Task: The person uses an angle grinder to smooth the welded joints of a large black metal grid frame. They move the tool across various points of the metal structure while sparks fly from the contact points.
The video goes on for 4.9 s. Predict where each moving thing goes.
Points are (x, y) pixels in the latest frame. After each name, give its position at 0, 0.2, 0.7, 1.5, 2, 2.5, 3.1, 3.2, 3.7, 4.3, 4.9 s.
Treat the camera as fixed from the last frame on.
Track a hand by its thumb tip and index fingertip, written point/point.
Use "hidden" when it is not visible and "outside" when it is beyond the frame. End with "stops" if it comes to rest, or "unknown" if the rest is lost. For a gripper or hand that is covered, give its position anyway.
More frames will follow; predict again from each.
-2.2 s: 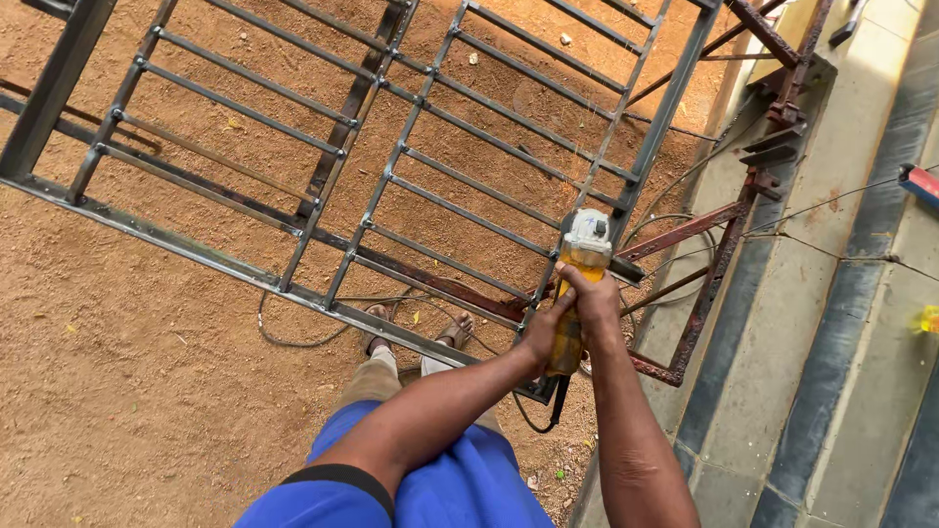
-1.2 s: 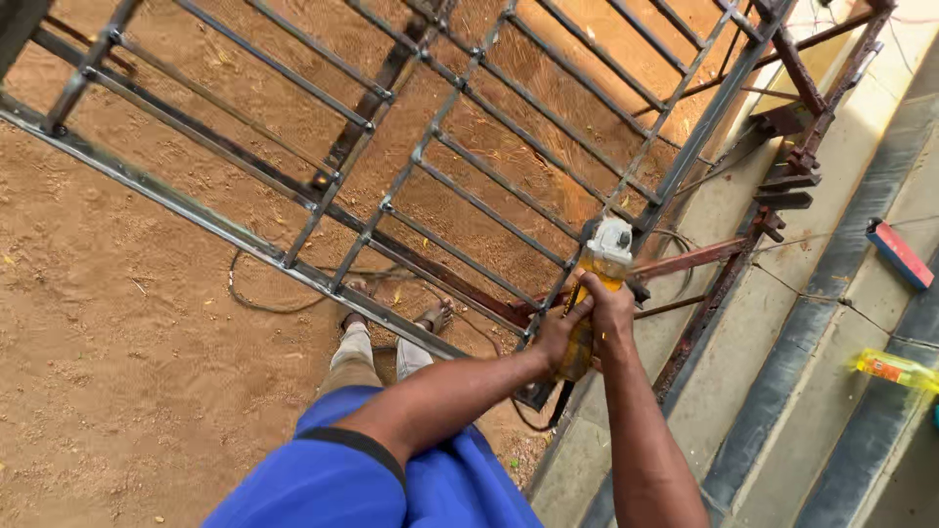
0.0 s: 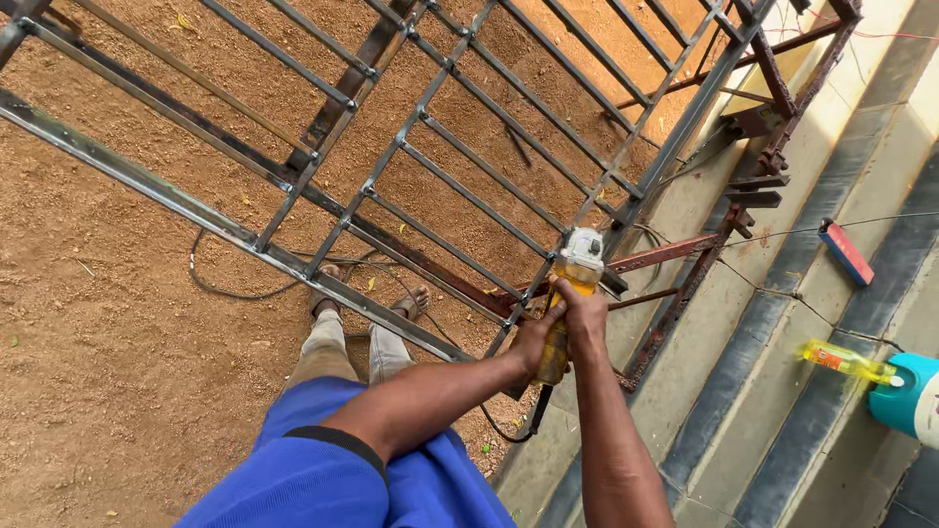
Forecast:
yellow angle grinder: (569, 301) (583, 304) (578, 296) (582, 292) (583, 286) (593, 284) (578, 291) (584, 282) (580, 294) stops
left hand: (564, 305)/(575, 338) (572, 312)/(577, 342) (569, 301)/(581, 324) (575, 294)/(587, 311) (571, 290)/(591, 308) (576, 293)/(595, 317) (567, 295)/(590, 309) (570, 290)/(593, 311) (570, 299)/(590, 322) (570, 305)/(589, 330) (569, 301)/(585, 330)
right hand: (562, 284)/(564, 283) (577, 285)/(576, 281) (568, 274)/(571, 270) (572, 268)/(573, 266) (566, 268)/(575, 265) (574, 271)/(577, 265) (563, 273)/(572, 269) (566, 273)/(574, 271) (562, 278)/(570, 274) (569, 281)/(573, 282) (565, 278)/(571, 273)

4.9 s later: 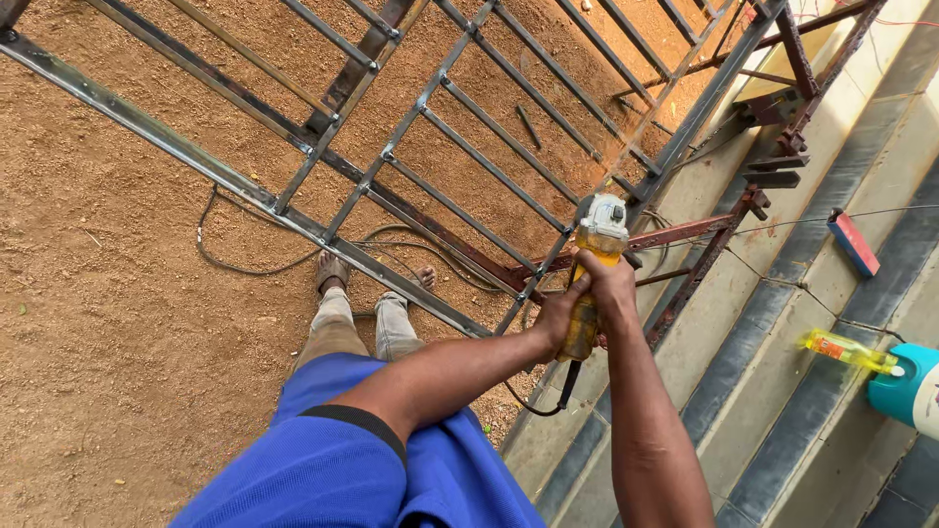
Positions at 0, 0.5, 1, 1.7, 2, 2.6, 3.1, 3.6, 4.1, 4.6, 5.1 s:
yellow angle grinder: (593, 270) (612, 250) (612, 264) (609, 262) (613, 254) (610, 263) (601, 260) (598, 263) (606, 275) (638, 274) (600, 335)
left hand: (586, 275)/(599, 305) (606, 259)/(610, 294) (605, 279)/(614, 295) (605, 268)/(616, 295) (604, 263)/(616, 292) (601, 270)/(608, 298) (596, 268)/(606, 297) (589, 275)/(600, 302) (598, 288)/(605, 303) (629, 278)/(630, 293) (592, 354)/(585, 360)
right hand: (582, 252)/(587, 249) (605, 227)/(604, 229) (604, 249)/(602, 244) (598, 240)/(602, 239) (601, 236)/(607, 235) (602, 241)/(601, 241) (593, 235)/(595, 237) (588, 246)/(592, 246) (600, 259)/(597, 257) (637, 248)/(636, 241) (604, 323)/(599, 310)

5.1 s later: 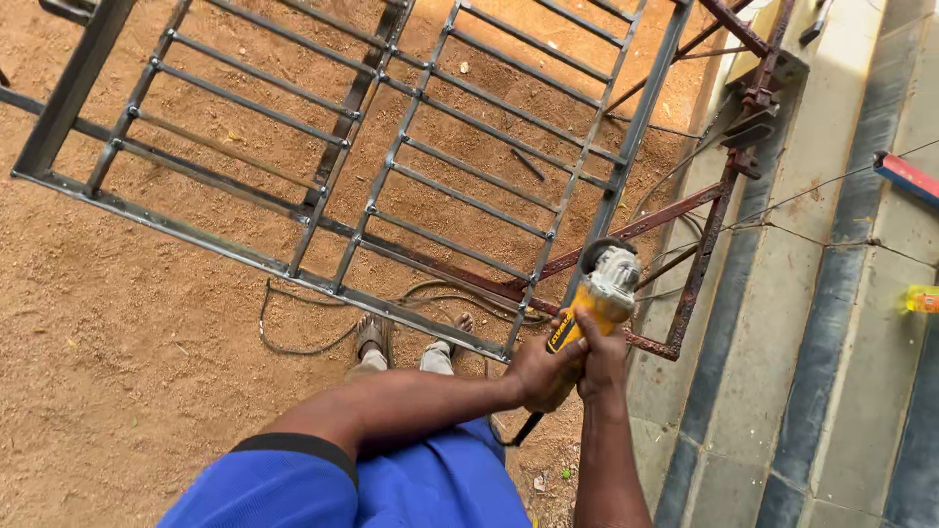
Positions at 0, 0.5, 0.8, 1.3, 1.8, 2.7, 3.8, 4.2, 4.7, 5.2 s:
yellow angle grinder: (587, 323) (533, 289) (534, 275) (539, 286) (544, 287) (542, 282) stops
left hand: (582, 342)/(583, 351) (525, 294)/(534, 323) (528, 287)/(533, 315) (533, 294)/(541, 319) (536, 303)/(543, 330) (535, 292)/(544, 327) (530, 289)/(544, 325) (531, 288)/(544, 324) (532, 286)/(546, 320) (537, 280)/(551, 299)
right hand: (583, 310)/(581, 299) (520, 266)/(524, 268) (524, 259)/(526, 266) (526, 263)/(530, 264) (529, 271)/(534, 273) (525, 263)/(532, 266) (523, 259)/(532, 264) (525, 259)/(532, 262) (523, 257)/(532, 258) (526, 252)/(532, 255)

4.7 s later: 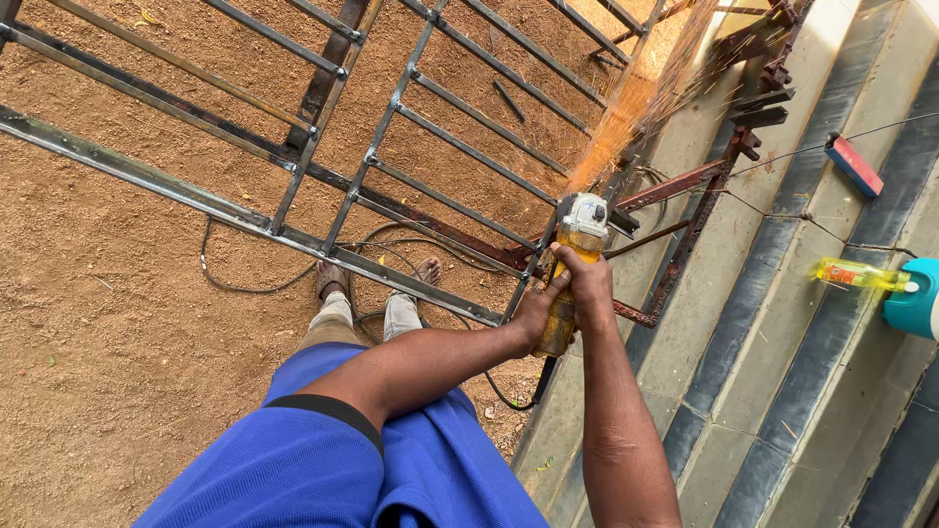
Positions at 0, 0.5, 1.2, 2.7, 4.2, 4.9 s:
yellow angle grinder: (572, 268) (578, 268) (572, 272) (587, 271) (579, 272) (567, 308)
left hand: (563, 276)/(570, 309) (571, 273)/(579, 290) (567, 273)/(580, 288) (574, 285)/(578, 313) (573, 278)/(581, 297) (564, 324)/(566, 338)
right hand: (559, 248)/(563, 247) (564, 244)/(565, 244) (561, 246)/(565, 238) (575, 258)/(579, 254) (569, 246)/(570, 244) (565, 291)/(560, 286)

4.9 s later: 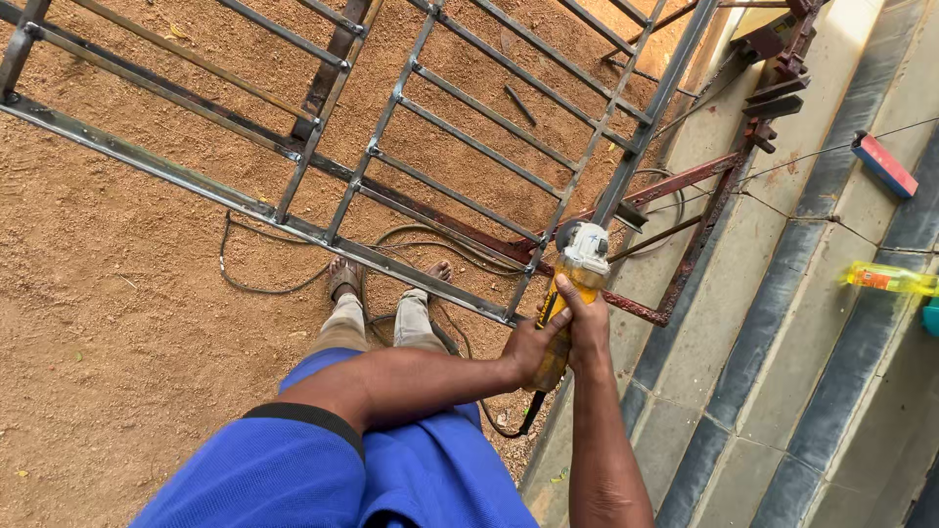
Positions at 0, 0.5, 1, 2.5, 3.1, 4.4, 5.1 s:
yellow angle grinder: (569, 299) (552, 308) (544, 319) (551, 313) (563, 299) stops
left hand: (566, 315)/(570, 332) (540, 318)/(546, 347) (534, 323)/(543, 350) (543, 317)/(558, 330) (557, 307)/(571, 330) (556, 303)/(576, 326) (554, 304)/(578, 321)
right hand: (565, 280)/(562, 278) (541, 291)/(543, 291) (532, 299)/(537, 296) (538, 290)/(543, 282) (548, 282)/(551, 274) stops

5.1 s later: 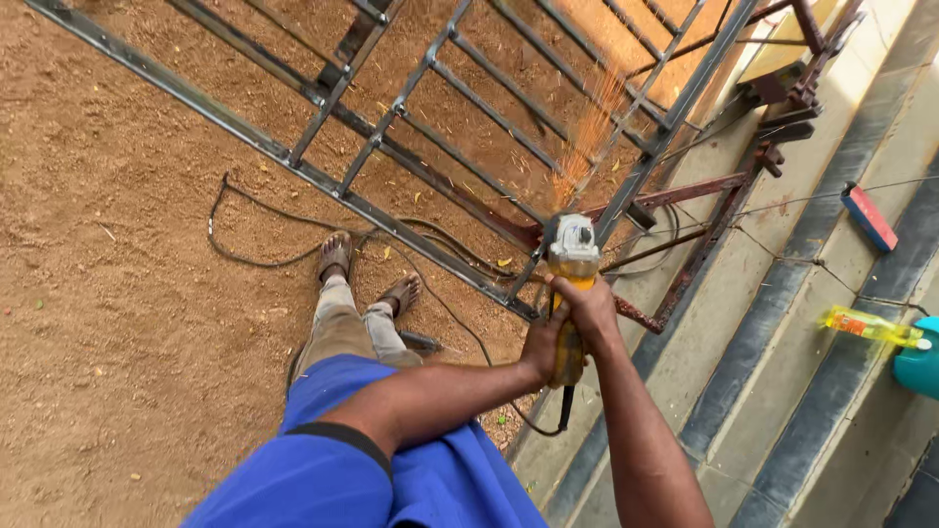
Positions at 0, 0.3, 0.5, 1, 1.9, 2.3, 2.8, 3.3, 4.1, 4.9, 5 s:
yellow angle grinder: (569, 293) (573, 286) (571, 292) (569, 295) (567, 275) (581, 286) (572, 287) (548, 329) (526, 313) (533, 287) (532, 303)
left hand: (562, 295)/(582, 317) (563, 292)/(584, 318) (564, 293)/(585, 319) (565, 299)/(582, 329) (558, 289)/(578, 310) (572, 291)/(585, 309) (569, 293)/(579, 319) (540, 338)/(549, 357) (519, 317)/(523, 348) (522, 301)/(530, 331) (522, 311)/(529, 341)
right hand: (556, 275)/(564, 267) (559, 273)/(566, 266) (559, 271)/(566, 264) (558, 275)/(565, 267) (552, 265)/(561, 259) (569, 262)/(569, 259) (563, 267)/(566, 262) (545, 308)/(543, 302) (515, 287)/(522, 283) (520, 272)/(529, 273) (524, 279)/(532, 282)

